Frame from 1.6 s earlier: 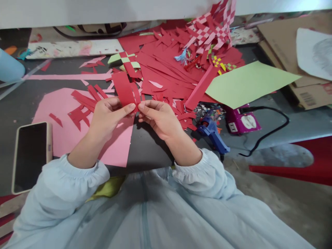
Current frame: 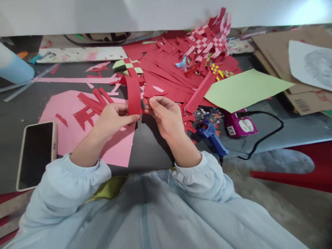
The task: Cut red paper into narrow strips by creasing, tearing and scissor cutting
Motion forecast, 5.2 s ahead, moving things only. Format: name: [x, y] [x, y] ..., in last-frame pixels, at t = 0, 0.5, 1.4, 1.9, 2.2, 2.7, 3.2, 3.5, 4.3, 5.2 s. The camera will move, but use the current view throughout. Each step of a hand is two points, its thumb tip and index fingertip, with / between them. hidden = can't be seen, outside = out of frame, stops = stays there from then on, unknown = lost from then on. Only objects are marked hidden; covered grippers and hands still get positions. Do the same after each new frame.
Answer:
wide red paper strip: [133, 95] [131, 111] [123, 103] stops
narrow red paper strip: [147, 101] [139, 97] [114, 101] [117, 96] [132, 105] [144, 115] [146, 115] [146, 116] [146, 115] [142, 117]
left hand: [143, 117]/[139, 117] [137, 98]/[131, 118] [110, 87]/[115, 91] [118, 92]/[122, 97] [132, 106]/[134, 113] [139, 111]/[139, 118] [142, 119]/[139, 127] [142, 122]/[139, 130] [142, 125]/[144, 127] [147, 119]/[141, 125]
right hand: [148, 99]/[151, 102] [141, 108]/[145, 107] [133, 136]/[133, 130] [134, 124]/[134, 119] [137, 117]/[137, 112] [148, 101]/[148, 99] [150, 98]/[151, 101] [148, 99]/[149, 100] [149, 97]/[150, 101] [144, 103]/[146, 102]

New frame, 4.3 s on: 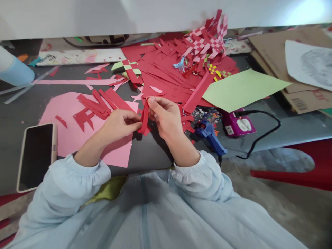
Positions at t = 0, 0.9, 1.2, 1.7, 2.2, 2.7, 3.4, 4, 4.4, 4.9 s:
wide red paper strip: [122, 104] [122, 104] [122, 104] [122, 104] [122, 104] [122, 104] [122, 104] [126, 112] [126, 112] [129, 115]
narrow red paper strip: [145, 116] [141, 117] [143, 115] [146, 113] [149, 110] [147, 111] [103, 112] [99, 107] hidden hidden
left hand: [141, 125]/[143, 127] [145, 120]/[140, 126] [148, 125]/[141, 129] [147, 129]/[143, 132] [146, 129]/[140, 132] [143, 127]/[135, 133] [99, 110]/[96, 111] [88, 97]/[87, 94] [88, 94]/[89, 89] [105, 100]/[111, 98]
right hand: [147, 98]/[148, 102] [142, 104]/[145, 103] [146, 100]/[148, 101] [150, 96]/[151, 97] [157, 93]/[156, 96] [156, 93]/[156, 97] [139, 110]/[141, 111] [132, 124]/[137, 116] [134, 126]/[137, 118] [145, 108]/[139, 110]

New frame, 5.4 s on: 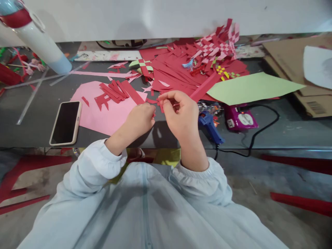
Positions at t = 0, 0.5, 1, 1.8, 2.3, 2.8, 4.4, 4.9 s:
wide red paper strip: [134, 95] [135, 95] [135, 94] [140, 116] [137, 118] stops
left hand: [150, 117]/[153, 117] [148, 115]/[152, 115] [150, 114]/[152, 113] [117, 135]/[124, 134] [168, 148]/[167, 142] unknown
right hand: [166, 102]/[159, 102] [175, 123]/[166, 121] [177, 127]/[169, 126] [158, 129]/[155, 134] [137, 144]/[135, 147] [142, 147]/[140, 151] [160, 144]/[151, 144] [166, 142]/[158, 142]

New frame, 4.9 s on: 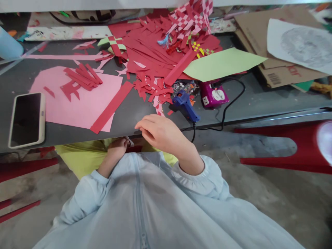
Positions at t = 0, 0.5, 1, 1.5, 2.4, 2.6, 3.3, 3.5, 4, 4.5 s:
wide red paper strip: [112, 107] [112, 107] [112, 107] [112, 108] [117, 114] [113, 122] [110, 125] [111, 125] [111, 124] [107, 125]
left hand: [129, 146]/[126, 141] [141, 144]/[140, 141] [134, 152]/[139, 149] [106, 132]/[99, 124] [97, 135]/[96, 134] [94, 137]/[95, 136] [109, 151]/[99, 136] [113, 149]/[99, 134] [114, 147]/[101, 133] [112, 148]/[101, 132]
right hand: [143, 128]/[136, 130] [140, 131]/[135, 134] [136, 126]/[129, 129] [131, 126]/[126, 129] [116, 126]/[114, 128] [106, 129]/[107, 129] [106, 129]/[108, 133] [106, 129]/[109, 133] [106, 126]/[111, 131] [103, 127]/[106, 131]

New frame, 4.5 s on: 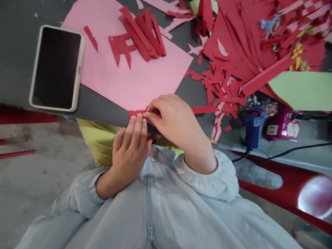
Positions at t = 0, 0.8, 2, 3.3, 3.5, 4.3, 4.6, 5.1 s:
wide red paper strip: [156, 112] [193, 114] [192, 114] [193, 113] [193, 113] [156, 115] stops
left hand: [150, 140]/[149, 119] [145, 139]/[147, 119] [137, 138]/[141, 118] [136, 136]/[142, 119] [137, 138]/[141, 120] [136, 135]/[144, 114] [136, 135]/[144, 113] [138, 135]/[151, 119]
right hand: [147, 111]/[147, 116] [146, 112]/[144, 118] [145, 108]/[143, 115] [144, 109]/[143, 115] [144, 109]/[143, 114] [160, 113]/[162, 119] stops

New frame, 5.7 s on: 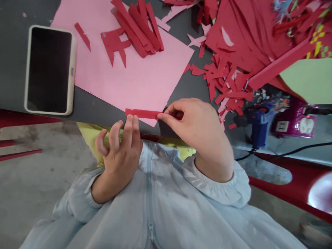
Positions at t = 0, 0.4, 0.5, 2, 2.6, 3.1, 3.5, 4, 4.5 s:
wide red paper strip: [155, 115] [155, 115] [155, 115] [154, 113] [153, 113] [163, 114] [168, 115] [168, 114] [172, 116]
left hand: [135, 137]/[143, 115] [137, 136]/[144, 116] [137, 136]/[144, 116] [136, 138]/[153, 118] [155, 144]/[158, 125] [149, 137]/[152, 116] [152, 137]/[156, 117] [159, 138]/[163, 117] [162, 139]/[166, 118]
right hand: [159, 114]/[165, 120] [160, 113]/[163, 119] [160, 112]/[163, 119] [160, 111]/[161, 117] [159, 112]/[161, 116] [166, 115]/[169, 119] [174, 113]/[176, 121] [174, 113]/[177, 121] [178, 118]/[173, 118]

